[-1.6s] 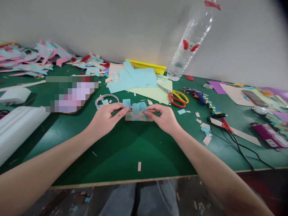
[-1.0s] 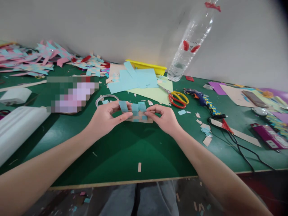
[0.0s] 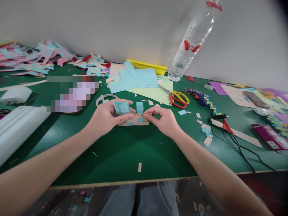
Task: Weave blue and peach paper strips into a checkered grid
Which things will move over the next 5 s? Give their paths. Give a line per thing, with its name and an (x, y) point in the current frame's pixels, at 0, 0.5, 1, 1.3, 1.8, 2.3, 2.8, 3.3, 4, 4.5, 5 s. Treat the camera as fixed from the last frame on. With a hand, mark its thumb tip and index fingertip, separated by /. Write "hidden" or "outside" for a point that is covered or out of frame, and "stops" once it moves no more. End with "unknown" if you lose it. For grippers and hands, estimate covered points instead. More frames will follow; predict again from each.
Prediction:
blue and peach woven paper strips: (133, 116) (130, 117) (129, 117) (128, 115) (135, 110) stops
left hand: (133, 115)/(132, 108) (134, 117)/(128, 113) (133, 115)/(127, 118) (129, 110)/(125, 115) (127, 108)/(127, 103) (130, 112)/(130, 109) (127, 110)/(128, 110) (128, 111)/(128, 111) (128, 111)/(129, 113) (128, 111)/(127, 114) (132, 117)/(130, 109)
right hand: (144, 116)/(143, 118) (140, 120)/(140, 122) (141, 121)/(141, 119) (138, 126)/(141, 122) (148, 111)/(149, 113) (147, 114)/(145, 111) (149, 111)/(146, 108) (147, 113)/(145, 111) (141, 120)/(141, 113) (144, 119)/(141, 113) (143, 117)/(143, 112)

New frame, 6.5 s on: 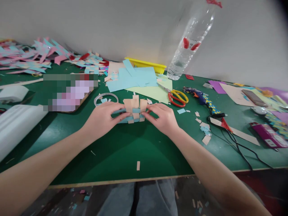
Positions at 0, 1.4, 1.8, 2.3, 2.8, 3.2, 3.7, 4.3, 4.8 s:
blue and peach woven paper strips: (134, 112) (141, 113) (141, 115) (134, 109) (130, 107) (129, 108) (129, 110) (130, 113) (128, 117)
left hand: (129, 114)/(128, 112) (129, 114)/(129, 97) (135, 123)/(133, 119) (122, 99)/(128, 100) (130, 111)/(131, 107) (131, 115)/(130, 105) (127, 114)/(133, 103) (112, 107)/(136, 105) (109, 105)/(133, 104)
right hand: (144, 113)/(145, 113) (149, 105)/(150, 110) (149, 103)/(147, 108) (149, 104)/(149, 109) (140, 112)/(142, 112) (141, 112)/(139, 113) (142, 114)/(141, 114) (143, 114)/(140, 113) (141, 117)/(142, 120)

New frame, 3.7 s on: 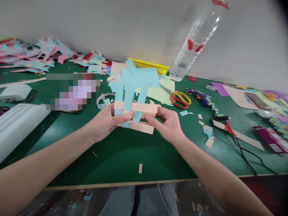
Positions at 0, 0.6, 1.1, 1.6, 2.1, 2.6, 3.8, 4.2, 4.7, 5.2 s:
blue and peach woven paper strips: (134, 112) (135, 115) (133, 119) (131, 117) (134, 112) (132, 114) (135, 114) (133, 113) (135, 112) (139, 116)
left hand: (132, 116)/(137, 105) (118, 109)/(141, 107) (115, 107)/(138, 106) (115, 106)/(136, 99) (128, 111)/(136, 106) (137, 119)/(131, 106) (138, 120)/(134, 116) (137, 117)/(132, 116) (136, 116)/(132, 114) (140, 121)/(138, 116)
right hand: (146, 116)/(145, 116) (148, 116)/(144, 115) (146, 119)/(146, 122) (147, 116)/(148, 120) (149, 113)/(152, 117) (144, 120)/(149, 125) (140, 123)/(142, 122) (147, 115)/(146, 116) (147, 118)/(148, 118) (143, 119)/(143, 122)

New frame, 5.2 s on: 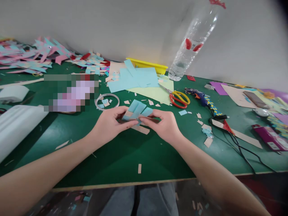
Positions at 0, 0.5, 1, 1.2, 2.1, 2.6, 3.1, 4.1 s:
blue and peach woven paper strips: (138, 116) (137, 118) (136, 114) (137, 113) (128, 112) (129, 112) (129, 118) (129, 118)
left hand: (138, 121)/(136, 116) (130, 116)/(133, 116) (131, 113)/(131, 110) (136, 119)/(134, 113) (131, 112)/(129, 111) (131, 112)/(126, 115) (133, 116)/(132, 115) (132, 114)/(131, 115)
right hand: (141, 119)/(142, 122) (142, 119)/(143, 120) (145, 114)/(145, 113) (146, 113)/(146, 113) (143, 117)/(142, 119) (144, 117)/(145, 116) (143, 119)/(142, 120) (142, 120)/(140, 121)

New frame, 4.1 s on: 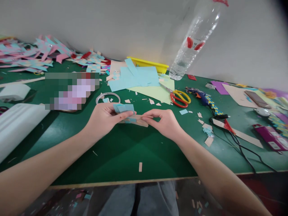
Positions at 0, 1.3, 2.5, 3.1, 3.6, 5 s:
right hand: (143, 119)/(141, 120) (141, 123)/(140, 119) (141, 122)/(140, 124) (141, 122)/(140, 124) (139, 124)/(138, 127) (140, 125)/(139, 126)

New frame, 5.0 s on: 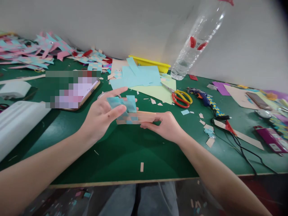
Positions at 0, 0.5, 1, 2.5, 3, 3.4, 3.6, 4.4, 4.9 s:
blue and peach woven paper strips: (131, 112) (132, 112) (129, 109) (143, 96) (144, 100) (134, 104) (131, 101) (128, 100) (131, 103)
left hand: (128, 106)/(129, 92) (136, 116)/(132, 117) (134, 114)/(131, 115) (131, 108)/(133, 109) (135, 113)/(137, 109) (133, 111)/(132, 111) (130, 108)/(128, 110) (130, 106)/(127, 110) (132, 109)/(131, 109)
right hand: (142, 125)/(142, 126) (143, 122)/(144, 124) (144, 120)/(147, 123) (151, 113)/(151, 110) (153, 111)/(152, 109) (145, 120)/(144, 113) (147, 116)/(147, 119) (148, 117)/(150, 121) (150, 118)/(151, 120)

